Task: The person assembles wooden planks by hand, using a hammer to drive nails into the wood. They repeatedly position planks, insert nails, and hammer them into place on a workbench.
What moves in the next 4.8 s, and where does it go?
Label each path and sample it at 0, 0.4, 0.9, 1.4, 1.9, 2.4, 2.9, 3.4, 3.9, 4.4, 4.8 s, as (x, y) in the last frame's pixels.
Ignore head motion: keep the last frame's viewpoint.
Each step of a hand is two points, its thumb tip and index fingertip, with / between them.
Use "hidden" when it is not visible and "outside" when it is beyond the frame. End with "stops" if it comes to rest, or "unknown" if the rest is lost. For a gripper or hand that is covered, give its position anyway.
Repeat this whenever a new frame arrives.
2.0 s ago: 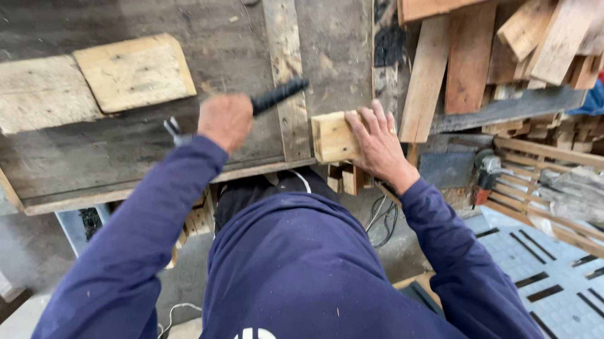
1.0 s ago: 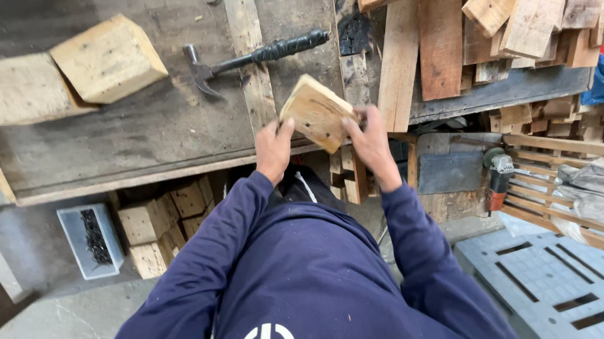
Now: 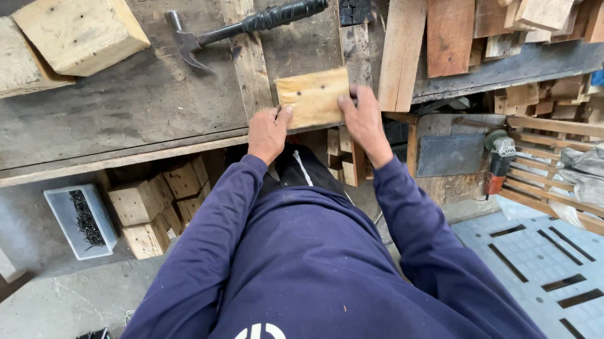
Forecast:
yellowish wooden block: (312, 98) (322, 99) (327, 89) stops
pale wooden block: (82, 34) (82, 34) (82, 34) (84, 49) (221, 114) (216, 107) stops
whitish rough wooden block: (23, 64) (23, 64) (23, 64) (4, 50) (83, 137) (65, 129) stops
long reddish-brown plank: outside outside outside outside outside outside outside outside outside (286, 14) (219, 97)
left hand: (296, 98)/(288, 111) (310, 104)/(298, 116) (85, 78)/(34, 40) outside (91, 154)/(67, 104) (200, 86)/(215, 98) (328, 31)/(333, 45) outside (354, 24)/(340, 40) (206, 49)/(213, 65) (135, 104)/(115, 117)
right hand: (335, 84)/(342, 74) (351, 92)/(358, 75) (123, 78)/(88, 27) (86, 86)/outside (230, 144)/(188, 88) (200, 136)/(193, 86) outside outside outside outside (380, 36)/(388, 27)

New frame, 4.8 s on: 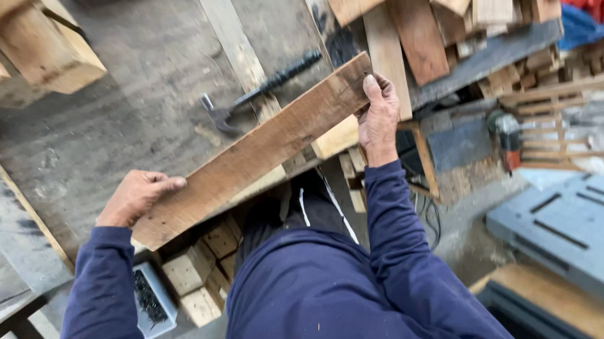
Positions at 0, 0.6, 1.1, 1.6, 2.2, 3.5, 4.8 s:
long reddish-brown plank: (255, 153) (249, 160) (226, 177) (228, 181) (233, 182) (244, 180) (256, 177)
left hand: (188, 178)/(172, 194) (212, 185)/(179, 163) (353, 157)/(324, 102) (354, 146)/(334, 108) (351, 148)/(333, 108) (360, 155)/(339, 100) (314, 105)/(319, 98)
right hand: (370, 70)/(373, 62) (359, 119)/(367, 98) (353, 145)/(362, 92) (352, 151)/(355, 85) (355, 149)/(354, 86) (356, 147)/(359, 82) (335, 74)/(323, 51)

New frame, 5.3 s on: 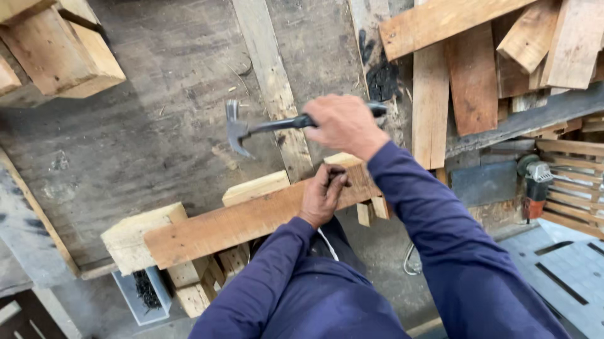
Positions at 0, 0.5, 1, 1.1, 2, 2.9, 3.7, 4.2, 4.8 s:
claw hammer with black grip: (302, 121) (428, 218) (374, 247) (370, 249) (375, 265) outside (410, 240) (386, 239) (397, 230)
bunch of dark nails: (333, 177) (348, 185) (363, 181) (362, 181) (372, 184) (353, 161) (351, 155) (340, 172) (328, 191)
left hand: (352, 166)/(350, 158) (351, 167)/(351, 168) (379, 182)/(380, 176) (379, 182)/(381, 177) (383, 184)/(391, 179) (367, 152)/(365, 148) (361, 147)/(362, 146) (364, 143)/(366, 138) (328, 166)/(329, 165)
right hand: (296, 125)/(302, 107) (418, 229)/(414, 230) (380, 261)/(374, 261) (376, 259)/(369, 260) (375, 273)/(368, 270) outside (414, 268)/(401, 263) (387, 252)/(378, 259) (406, 246)/(399, 248)

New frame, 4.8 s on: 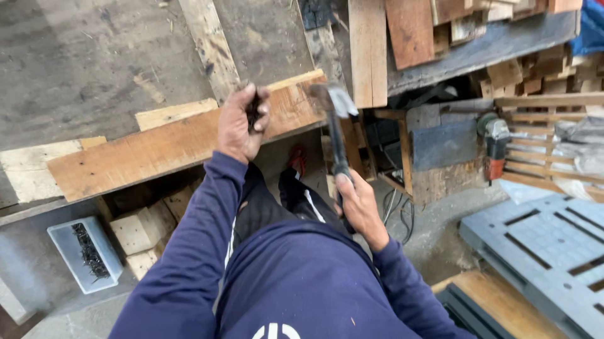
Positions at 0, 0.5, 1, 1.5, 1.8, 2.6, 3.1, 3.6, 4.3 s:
claw hammer with black grip: (342, 170) (349, 162) (353, 158) (344, 172) (332, 167) (586, 220) (598, 170) (468, 149) (308, 105)
bunch of dark nails: (253, 112) (254, 94) (267, 96) (274, 101) (274, 102) (243, 84) (223, 89) (199, 95) hidden
left hand: (250, 82)/(252, 82) (270, 82)/(266, 84) (284, 89)/(279, 84) (292, 94)/(289, 86) (294, 95)/(293, 87) (240, 73)/(249, 70) (218, 69)/(226, 60) (194, 72)/(195, 70) (188, 61)/(196, 58)
right hand: (340, 175)/(337, 182) (350, 173)/(349, 183) (354, 168)/(348, 181) (342, 181)/(338, 187) (334, 177)/(333, 184) (511, 219)/(465, 190) (590, 202)/(523, 160) (412, 180)/(397, 152) (303, 114)/(313, 115)

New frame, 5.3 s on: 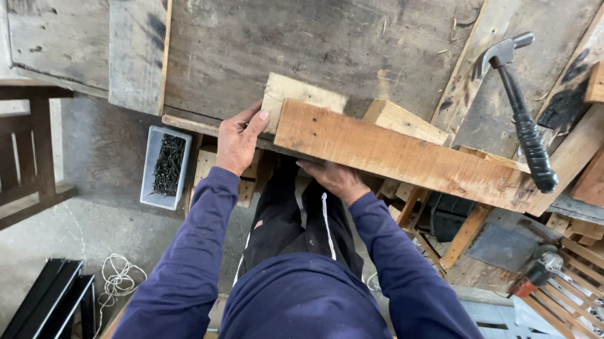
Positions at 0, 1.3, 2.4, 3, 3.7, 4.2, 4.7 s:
whitish rough wooden block: (297, 98) (298, 96) (318, 106) stops
left hand: (273, 100)/(270, 86) (284, 119)/(257, 85) (281, 140)/(272, 106) (281, 132)/(277, 126) (283, 135)/(272, 117) (276, 160)/(279, 86) (274, 159)/(277, 90)
right hand: (293, 160)/(296, 138) (312, 136)/(339, 80) (309, 157)/(346, 94) (311, 156)/(343, 100) (308, 155)/(339, 102) (311, 161)/(348, 96) (309, 161)/(346, 97)

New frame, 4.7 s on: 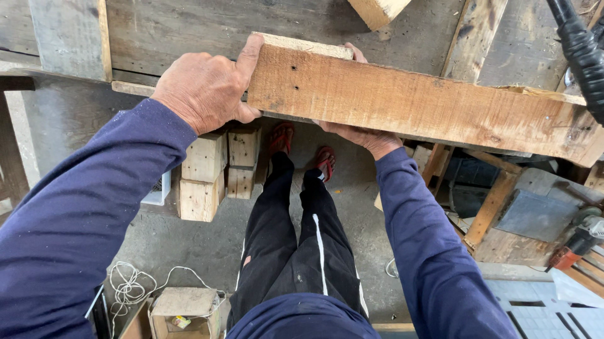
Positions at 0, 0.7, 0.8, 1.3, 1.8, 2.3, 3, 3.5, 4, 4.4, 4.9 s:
claw hammer with black grip: (572, 34) (572, 34) (572, 34) (572, 34) outside outside outside outside outside (426, 171) (380, 184)
long reddish-brown plank: (423, 105) (423, 105) (423, 105) (423, 105) (412, 96) (405, 89) (408, 87) (407, 92) (409, 94) (431, 103) (431, 103)
bunch of dark nails: hidden (236, 159) (251, 158) (308, 99) hidden hidden hidden hidden hidden (283, 51) (308, 71)
left hand: (258, 123)/(249, 32) (228, 122)/(238, 114) (238, 122)/(251, 116) (302, 71)/(308, 83) (408, 51)/(390, 60) (424, 54)/(410, 53) (427, 37)/(406, 43) (422, 33)/(403, 38) (407, 16)/(396, 23) (305, 38)/(298, 35) (325, 65)/(319, 56)
right hand: (300, 119)/(338, 30) (300, 110)/(306, 51) (306, 114)/(305, 69) (423, 159)/(423, 139) (591, 37)/outside outside outside outside (407, 49)/(395, 13) (409, 194)/(415, 165) (366, 199)/(371, 191)

